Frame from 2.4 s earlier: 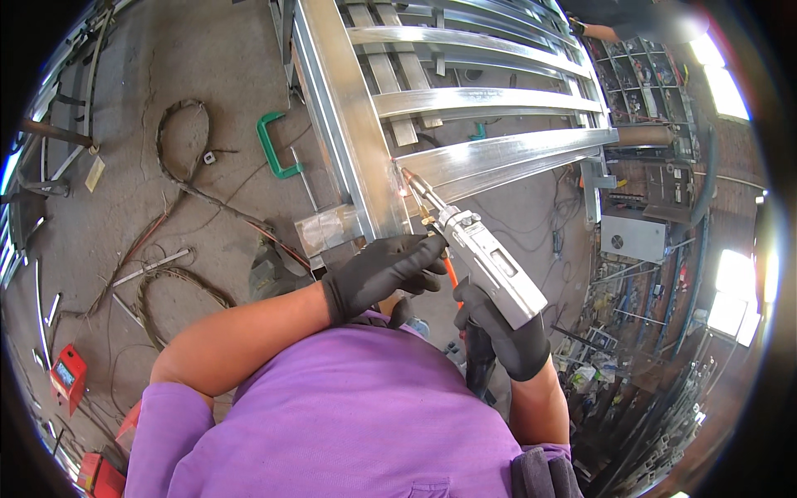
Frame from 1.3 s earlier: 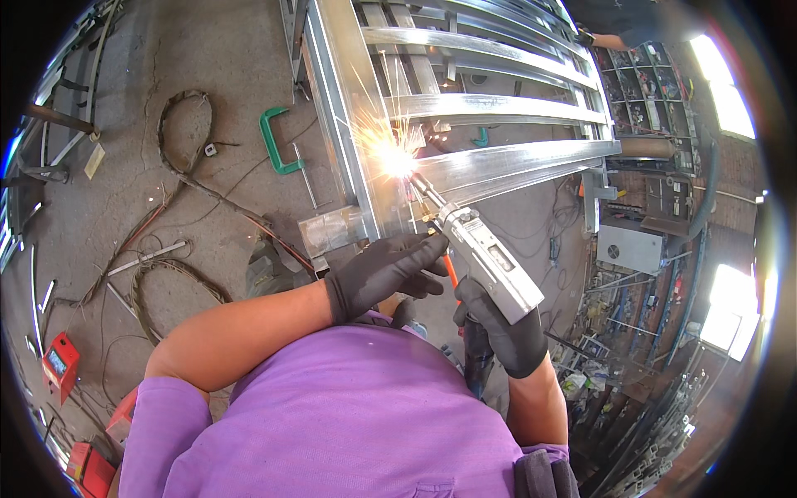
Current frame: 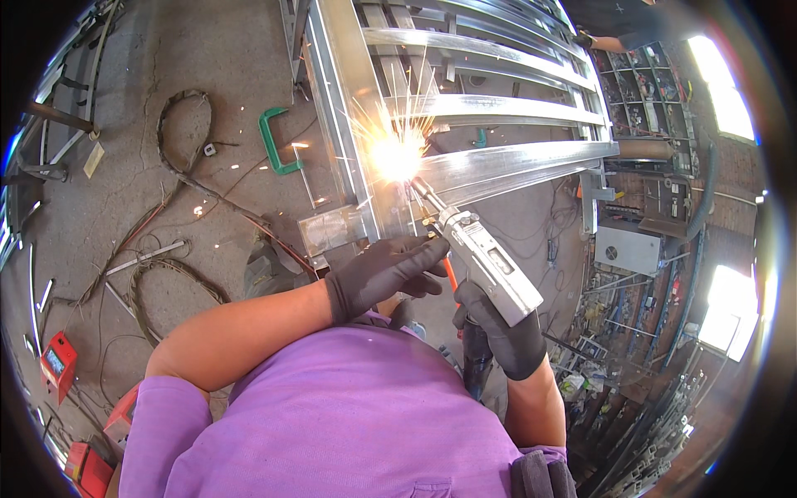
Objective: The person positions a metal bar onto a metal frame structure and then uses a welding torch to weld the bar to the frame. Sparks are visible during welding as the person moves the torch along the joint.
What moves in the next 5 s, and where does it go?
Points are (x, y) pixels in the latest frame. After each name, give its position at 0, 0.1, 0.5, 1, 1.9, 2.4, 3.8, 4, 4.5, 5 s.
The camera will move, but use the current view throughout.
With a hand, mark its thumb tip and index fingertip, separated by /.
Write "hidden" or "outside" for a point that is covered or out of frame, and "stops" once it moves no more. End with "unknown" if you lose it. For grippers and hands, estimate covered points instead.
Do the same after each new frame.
left hand: (439, 240)/(442, 259) (440, 241)/(444, 258) (443, 241)/(443, 261) (445, 240)/(444, 264) (446, 242)/(444, 268) (448, 242)/(446, 267) (452, 246)/(432, 279) (453, 248)/(432, 280) stops
right hand: (466, 301)/(461, 282) (467, 303)/(461, 284) (467, 303)/(461, 285) (470, 294)/(463, 292) (467, 303)/(462, 289) (466, 301)/(461, 286) (467, 307)/(461, 294) stops

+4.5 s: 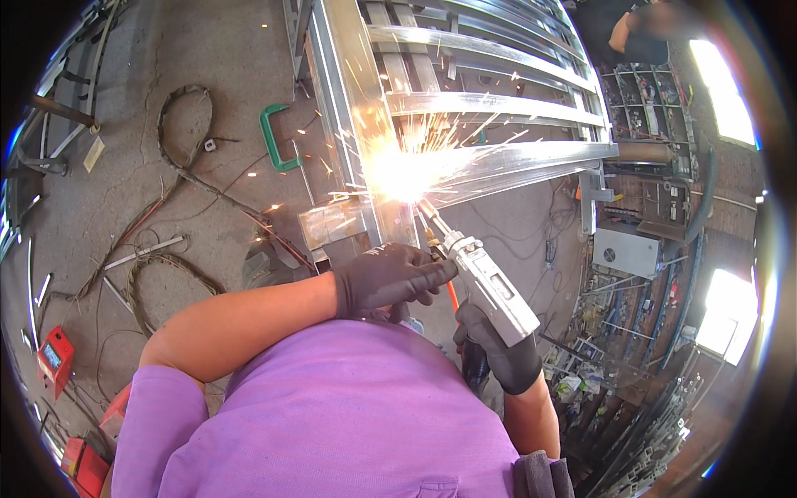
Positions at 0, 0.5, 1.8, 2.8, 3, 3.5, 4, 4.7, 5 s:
silver handheld laser welding gun: (492, 290) (491, 292) (483, 314) (365, 303) (347, 287) (282, 286) (157, 208) outside outside
left hand: (455, 264)/(431, 289) (456, 266)/(429, 288) (240, 242)/(268, 242) (148, 329)/(152, 332) (160, 331)/(167, 335) (145, 276)/(148, 280) (121, 232)/(125, 235) (123, 196)/(127, 207) (149, 70)/(152, 76)
right hand: (468, 317)/(463, 308) (467, 322)/(462, 306) (463, 334)/(462, 320) (334, 345)/(348, 292) (323, 330)/(328, 284) (256, 327)/(276, 266) (135, 247)/(162, 181) (204, 21)/outside outside

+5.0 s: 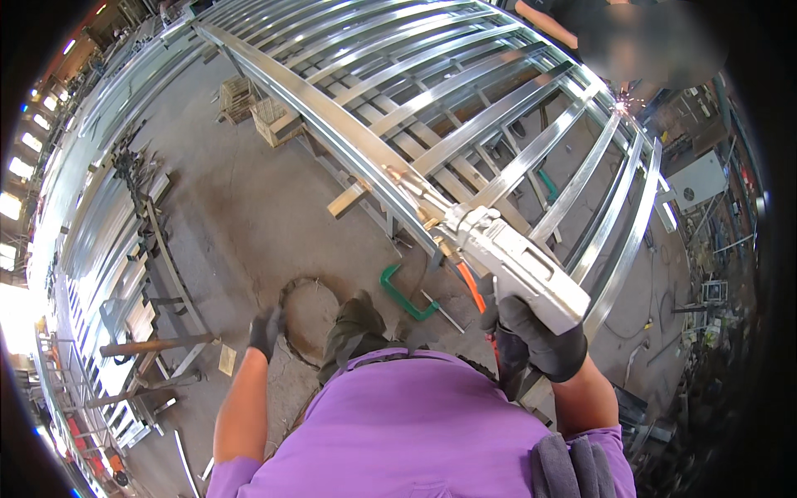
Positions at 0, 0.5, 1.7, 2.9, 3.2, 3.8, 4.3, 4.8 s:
silver handheld laser welding gun: (517, 265) (512, 120) (448, 116) (444, 117) (445, 117) (447, 119) (449, 121) (453, 125)
left hand: (273, 309)/(279, 310) (282, 103)/(278, 110) (277, 86)/(268, 100) stops
right hand: (501, 304)/(493, 269) (509, 132)/(505, 141) (445, 122)/(438, 124) (442, 124)/(435, 124) (442, 124)/(435, 124) (444, 125)/(436, 128) (447, 127)/(441, 130) (453, 133)/(445, 136)

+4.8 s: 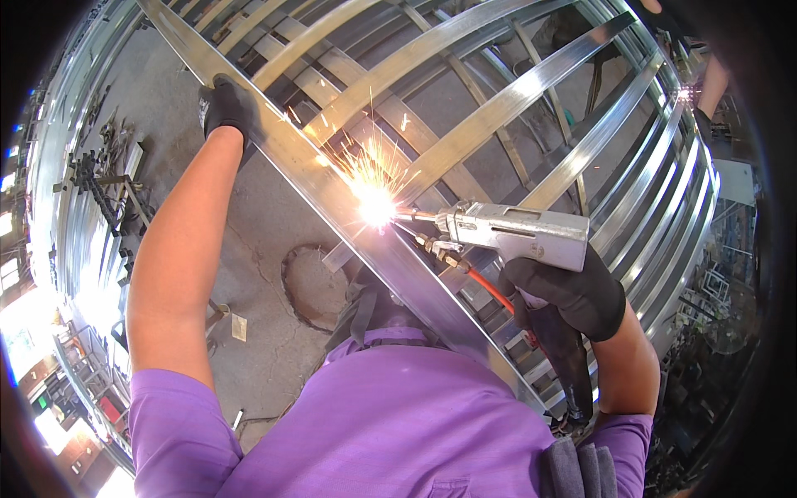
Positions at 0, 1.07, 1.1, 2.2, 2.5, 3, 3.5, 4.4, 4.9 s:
silver handheld laser welding gun: (518, 235) (525, 245) (525, 245) (514, 222) (514, 223) (515, 224) (516, 227) (620, 278) (652, 436)
left hand: (220, 74)/(218, 86) (222, 75)/(218, 86) (220, 76)/(218, 87) (221, 77)/(221, 87) (219, 78)/(220, 87) (221, 74)/(221, 85) (222, 77)/(217, 88) (228, 70)/(227, 80) (252, 73)/(251, 78)
right hand: (515, 279)/(498, 234) (524, 289)/(504, 245) (524, 290)/(504, 245) (508, 255)/(493, 221) (509, 254)/(491, 220) (508, 256)/(492, 222) (507, 266)/(493, 223) (608, 322)/(609, 275) (622, 470)/(641, 428)

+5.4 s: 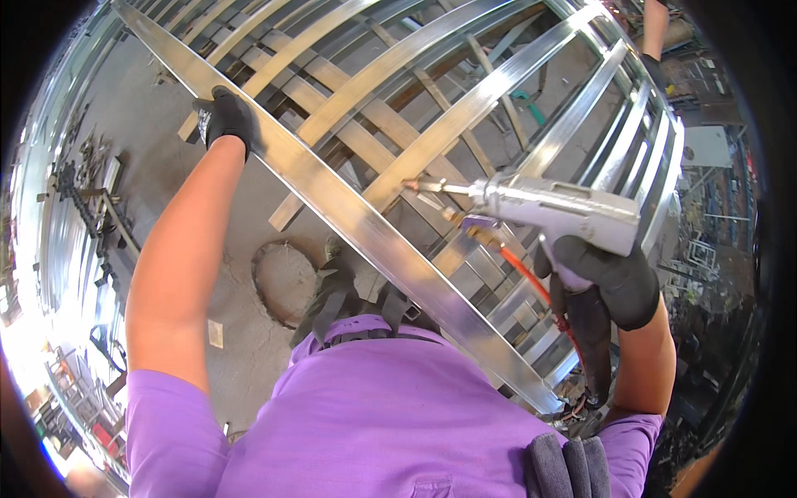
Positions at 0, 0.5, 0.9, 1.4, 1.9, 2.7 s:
silver handheld laser welding gun: (560, 214) (502, 197) (498, 197) (496, 197) (499, 201) (502, 205)
right hand: (562, 245)/(546, 205) (505, 226)/(483, 196) (499, 224)/(481, 201) (499, 232)/(477, 197) (501, 235)/(481, 204) (501, 235)/(482, 208)

